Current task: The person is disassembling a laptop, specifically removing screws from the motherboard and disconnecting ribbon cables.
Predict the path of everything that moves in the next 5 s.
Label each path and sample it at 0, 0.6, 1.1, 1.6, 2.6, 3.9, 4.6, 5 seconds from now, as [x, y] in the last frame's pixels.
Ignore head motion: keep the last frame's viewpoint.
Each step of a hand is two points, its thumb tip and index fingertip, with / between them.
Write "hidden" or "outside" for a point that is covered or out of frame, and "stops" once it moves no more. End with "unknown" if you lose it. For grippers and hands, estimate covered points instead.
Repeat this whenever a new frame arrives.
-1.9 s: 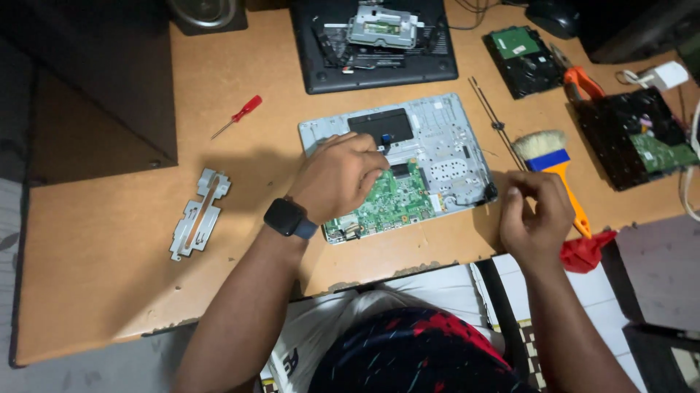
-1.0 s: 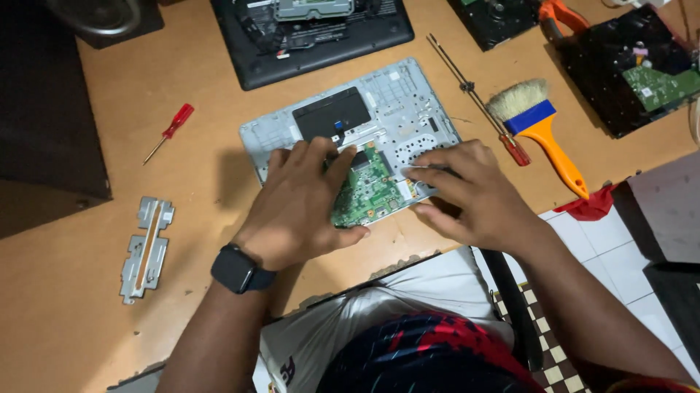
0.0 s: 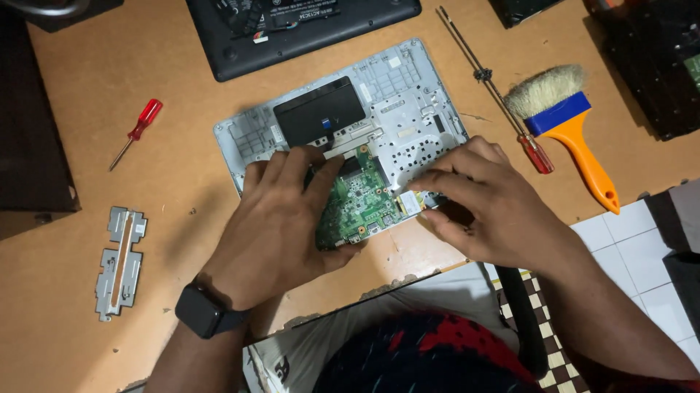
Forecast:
left hand: [358, 250]/[341, 160] [361, 251]/[337, 152] [361, 250]/[338, 150] [360, 248]/[336, 151] [359, 247]/[337, 151] [358, 243]/[343, 157] [336, 205]/[325, 153] [180, 159]/[193, 143]
right hand: [418, 218]/[407, 185] [417, 217]/[403, 184] [416, 218]/[402, 184] [416, 221]/[403, 186] [414, 220]/[404, 188] [409, 225]/[397, 193] [547, 174]/[551, 159] [523, 162]/[539, 129]

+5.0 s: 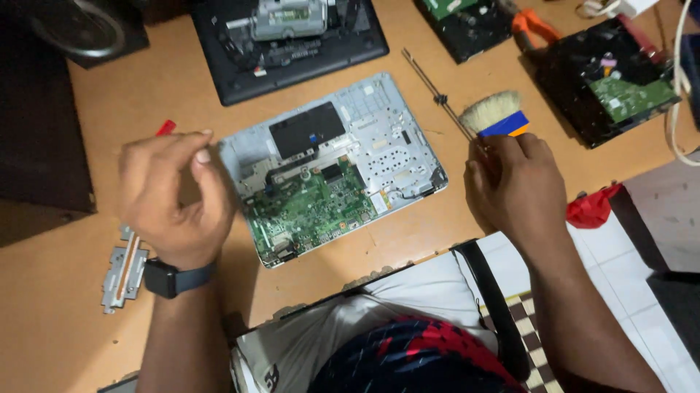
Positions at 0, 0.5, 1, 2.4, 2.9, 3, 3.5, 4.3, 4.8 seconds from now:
long red-handled screwdriver with magnet ring: [452, 114] [458, 167] [395, 271] [390, 269] [392, 266] [397, 253] [407, 250] [405, 269] [446, 244]
left hand: [197, 149]/[208, 139] [291, 189]/[289, 153] [313, 277]/[325, 257] [312, 291]/[311, 288] [289, 274]/[258, 264] [280, 279]/[215, 247] [327, 291]/[326, 285] [354, 285]/[358, 287] [264, 283]/[272, 280]
right hand: [480, 168]/[490, 141] [500, 212]/[510, 230] [478, 302]/[470, 296] [482, 294]/[469, 277] [488, 295]/[475, 278] [486, 292]/[478, 276] [491, 290]/[496, 272] [479, 290]/[480, 279] [532, 268]/[528, 249]

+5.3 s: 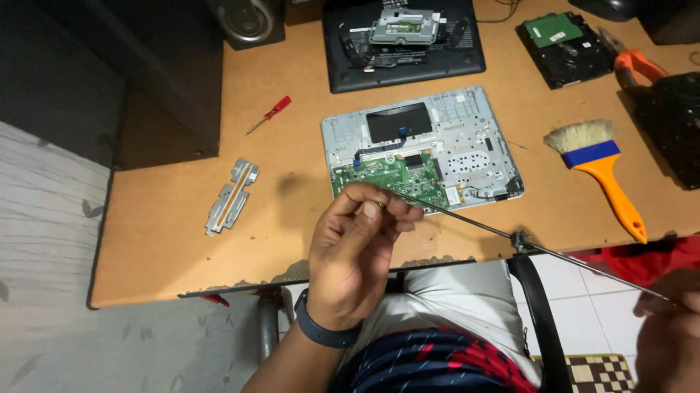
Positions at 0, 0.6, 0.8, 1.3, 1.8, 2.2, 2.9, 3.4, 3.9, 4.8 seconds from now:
long red-handled screwdriver with magnet ring: [541, 250] [540, 255] [538, 254] [538, 257] [538, 255] [533, 244] [583, 207] [567, 151] [547, 149] [528, 152]
left hand: [375, 209]/[383, 205] [376, 202]/[383, 195] [377, 200]/[384, 195] [376, 201]/[386, 198] [376, 202]/[383, 198] [380, 203]/[383, 198] [438, 213]/[447, 210] [468, 202]/[476, 196] [447, 196]/[464, 190] [452, 203]/[456, 206]
right hand: [664, 318]/[634, 319] [672, 301]/[648, 291] [659, 291]/[641, 289] [647, 293]/[632, 287] [643, 279]/[630, 279] [632, 260]/[629, 258] [585, 204]/[585, 202] [544, 151]/[552, 167] [522, 156]/[521, 161] [498, 164]/[504, 169]

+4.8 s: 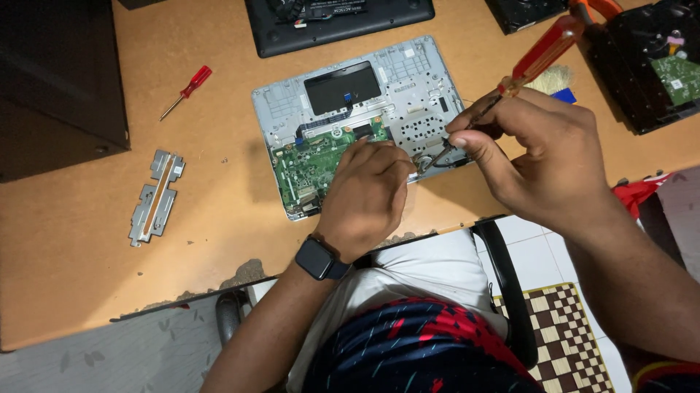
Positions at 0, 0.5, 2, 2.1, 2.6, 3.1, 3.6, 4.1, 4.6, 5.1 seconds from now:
long red-handled screwdriver with magnet ring: [483, 112] [474, 112] [496, 100] [495, 98] [485, 102] [475, 106] [479, 105] [475, 108] [467, 108] [454, 108]
left hand: [406, 177]/[412, 177] [406, 178]/[412, 180] [491, 64]/[581, 16] [524, 78]/[574, 18] [499, 72]/[560, 13] [493, 80]/[516, 53] [482, 75]/[548, 32] [476, 76]/[551, 35] [477, 80]/[542, 36] [473, 84]/[520, 19]
right hand: [451, 130]/[459, 134] [437, 136]/[467, 140] [471, 113]/[499, 153] [460, 118]/[476, 151] [462, 124]/[455, 130] [448, 135]/[457, 142] [448, 130]/[456, 140] [448, 130]/[457, 144] [452, 125]/[458, 141] [446, 126]/[453, 143]

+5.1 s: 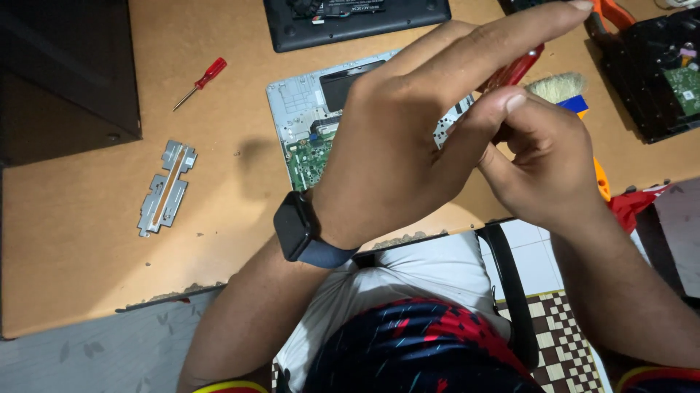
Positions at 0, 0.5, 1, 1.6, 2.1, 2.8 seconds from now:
long red-handled screwdriver with magnet ring: [481, 107] [473, 108] [468, 109] [482, 110] [478, 111] [482, 122]
left hand: [511, 81]/[562, 18] [501, 92]/[547, 20] [499, 92]/[541, 18] [511, 95]/[550, 11] [493, 103]/[547, 8] [417, 112]/[426, 41]
right hand: [467, 126]/[474, 143] [473, 132]/[474, 141] [469, 129]/[472, 134] [477, 134]/[482, 141] [473, 138]/[468, 137] [453, 144]/[456, 148]

